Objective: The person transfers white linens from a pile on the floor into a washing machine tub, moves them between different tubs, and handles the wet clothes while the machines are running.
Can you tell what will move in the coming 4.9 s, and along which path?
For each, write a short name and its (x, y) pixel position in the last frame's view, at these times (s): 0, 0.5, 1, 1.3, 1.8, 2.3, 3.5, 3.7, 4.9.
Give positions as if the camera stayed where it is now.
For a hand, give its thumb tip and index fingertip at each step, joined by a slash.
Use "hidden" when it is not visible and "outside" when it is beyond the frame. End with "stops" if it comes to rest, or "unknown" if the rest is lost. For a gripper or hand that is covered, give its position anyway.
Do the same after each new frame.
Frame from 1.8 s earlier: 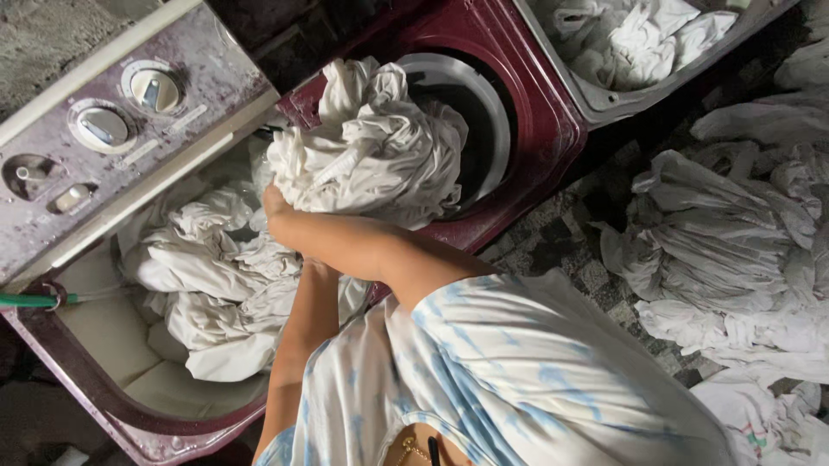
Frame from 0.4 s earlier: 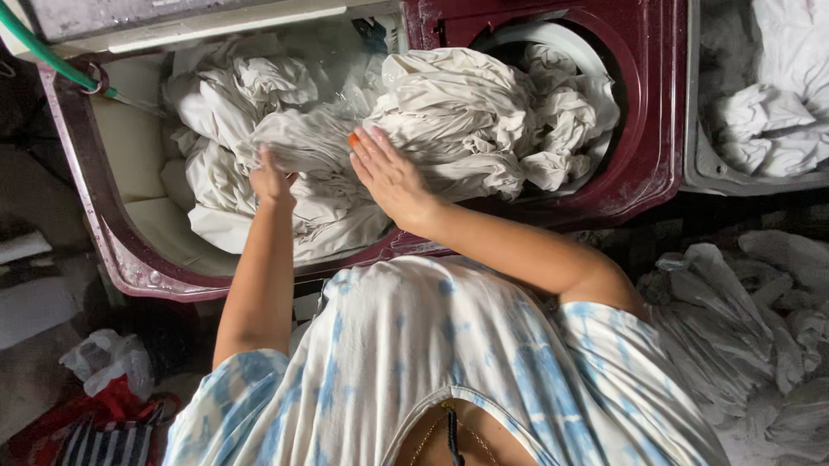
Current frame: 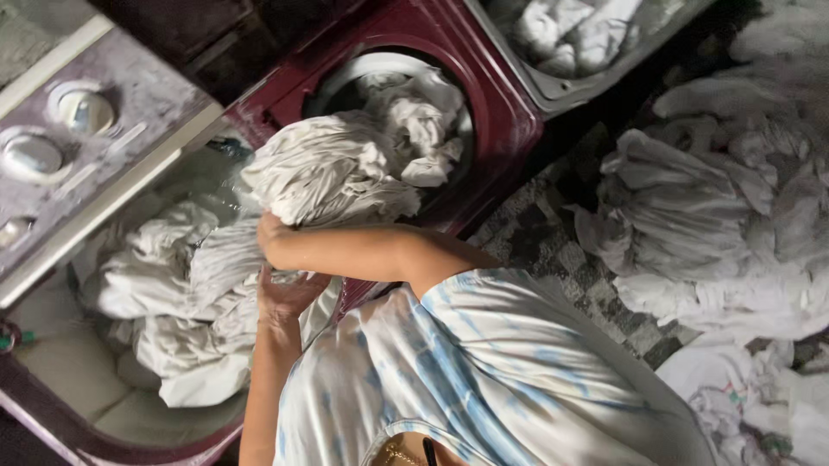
wet off-white sheet: (343, 166) (369, 161) (393, 154) (378, 169) (389, 153) (369, 165) (378, 159) (374, 159) (372, 173)
left hand: (269, 263)/(306, 263) (269, 223)/(292, 208) (375, 190)/(372, 171) (347, 198)/(364, 181) (263, 273)/(271, 270) (288, 230)/(305, 223) (270, 240)/(284, 234) (267, 241)/(289, 222) (244, 259)/(291, 233)
right hand: (284, 233)/(273, 211) (344, 220)/(309, 213) (440, 106)/(424, 103) (428, 134)/(429, 105) (324, 223)/(322, 218) (300, 270)/(296, 261) (297, 227)/(269, 222) (285, 246)/(262, 232) (299, 244)/(275, 234)

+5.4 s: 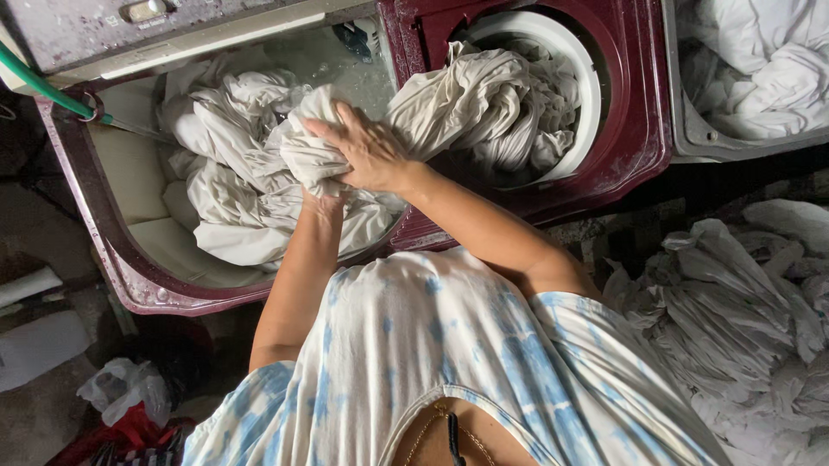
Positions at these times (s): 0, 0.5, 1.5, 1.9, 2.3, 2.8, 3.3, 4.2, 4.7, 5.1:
wet off-white sheet: (456, 110) (463, 108) (515, 114) (525, 69) (488, 102) (479, 114) (495, 120) (483, 93) (474, 95) (474, 95)
left hand: (305, 131)/(329, 115) (319, 130)/(341, 124) (450, 125)/(448, 107) (467, 106)/(462, 83) (467, 147)/(464, 131) (456, 188)/(446, 163) (493, 208)/(480, 189) (497, 166)/(500, 157) (481, 69)/(475, 76) (617, 232)/(642, 197)
right hand: (329, 187)/(313, 120) (342, 172)/(332, 132) (487, 141)/(481, 112) (580, 39)/(583, 30) (479, 125)/(492, 95) (494, 94)/(529, 61) (509, 117)/(511, 59) (532, 145)/(544, 116) (538, 348)/(550, 349) (576, 263)/(571, 260)

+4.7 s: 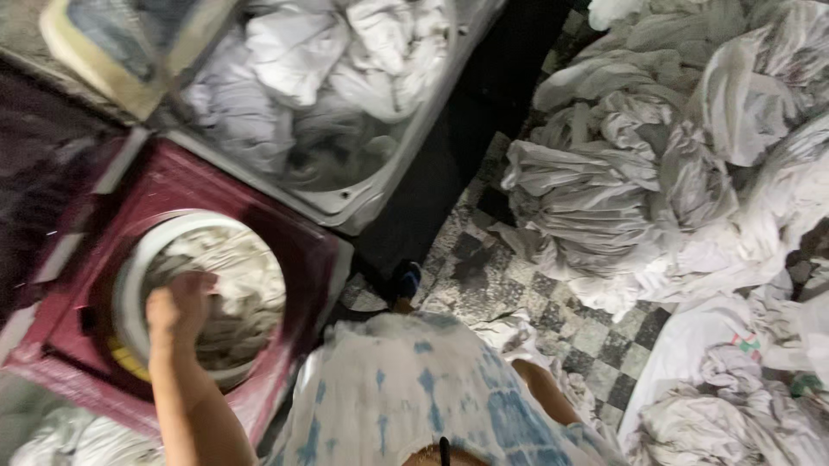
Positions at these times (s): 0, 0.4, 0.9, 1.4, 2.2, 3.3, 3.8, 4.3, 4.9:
left hand: (202, 275)/(209, 277) (335, 306)/(322, 268) (277, 374)/(266, 350) outside (301, 464)/(291, 452) outside outside outside outside
right hand: (498, 337)/(510, 323) (436, 265)/(436, 264) (345, 283)/(341, 266) (167, 214)/(161, 201) (6, 273)/(25, 255) (242, 464)/(248, 456) outside outside outside

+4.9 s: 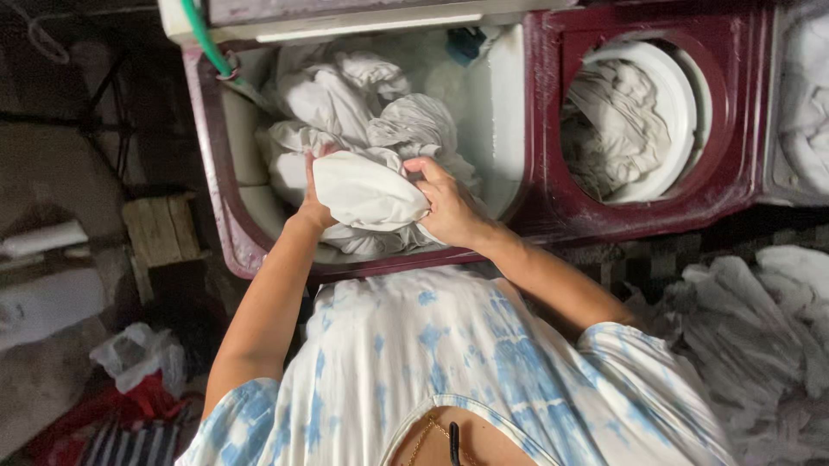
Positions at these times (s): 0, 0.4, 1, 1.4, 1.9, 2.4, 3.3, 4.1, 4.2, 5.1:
large wet white sheet: (369, 188) (423, 167) (494, 149) (492, 154) (470, 145) (459, 147) (477, 129) (480, 138) (482, 136) (525, 146)
left hand: (363, 207)/(365, 170) (396, 182)/(390, 149) (609, 143)/(578, 135) (447, 140)/(414, 70) (373, 200)/(369, 196) (431, 164)/(430, 151) (332, 185)/(313, 166) (376, 198)/(363, 186) (380, 175)/(373, 170) (450, 132)/(452, 80)
right hand: (409, 206)/(404, 191) (491, 188)/(508, 149) (619, 147)/(687, 114) (609, 150)/(651, 116) (417, 182)/(402, 146) (457, 157)/(457, 133) (415, 215)/(394, 138) (396, 200)/(395, 200) (428, 189)/(413, 184) (578, 166)/(624, 106)

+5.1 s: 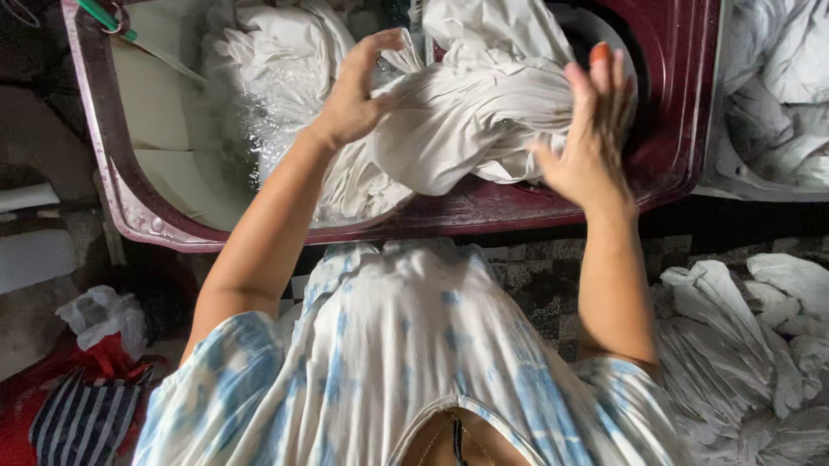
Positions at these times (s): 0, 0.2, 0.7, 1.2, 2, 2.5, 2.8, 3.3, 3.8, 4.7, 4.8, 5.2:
large wet white sheet: (473, 116) (475, 107) (469, 102) (476, 106) (485, 106) (450, 106) (486, 106) (441, 108) (475, 108) (474, 111) (461, 108) (468, 105)
left hand: (396, 99)/(393, 41) (347, 162)/(321, 95) (383, 161)/(366, 139) (360, 177)/(344, 141) (502, 133)/(502, 81) (289, 135)/(271, 110) (308, 175)/(279, 135) (334, 178)/(328, 147) (443, 100)/(429, 46) (346, 130)/(373, 133) (337, 132)/(361, 138) (321, 175)/(291, 111)
right hand: (531, 141)/(568, 69) (416, 187)/(380, 117) (385, 110)/(385, 95) (372, 125)/(370, 118) (575, 96)/(583, 90) (437, 123)/(439, 79) (367, 136)/(364, 110) (303, 155)/(304, 155) (557, 108)/(565, 77) (347, 171)/(329, 97) (333, 133)/(306, 86) (359, 128)/(354, 116)

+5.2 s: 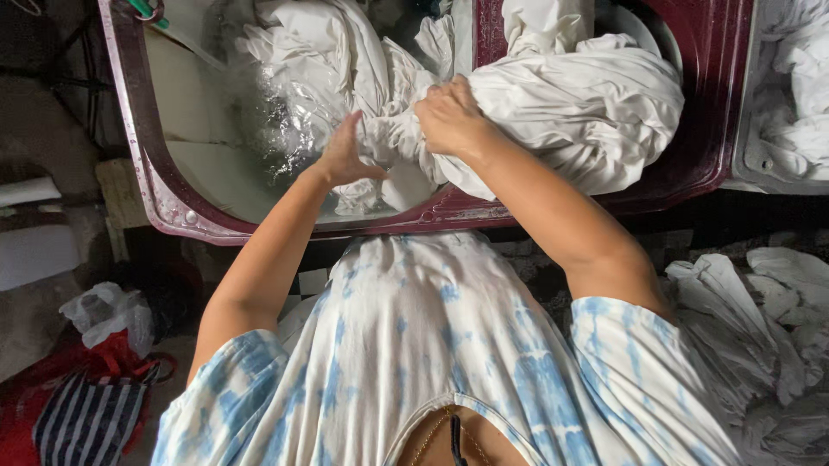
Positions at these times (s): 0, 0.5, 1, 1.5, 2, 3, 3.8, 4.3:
large wet white sheet: (551, 114) (556, 121) (527, 124) (528, 108) (528, 119) (536, 104) (561, 100) (549, 105)
left hand: (388, 177)/(359, 111) (407, 122)/(407, 109) (392, 73)/(392, 55) (445, 96)/(447, 82) (451, 105)/(453, 91) (475, 104)/(473, 86) (421, 92)/(430, 65) (430, 150)/(408, 114)
right hand: (438, 132)/(431, 120) (464, 132)/(462, 90) (575, 128)/(629, 94) (581, 96)/(609, 69) (531, 59)/(535, 58) (582, 115)/(598, 96) (448, 141)/(417, 78) (478, 122)/(459, 112)

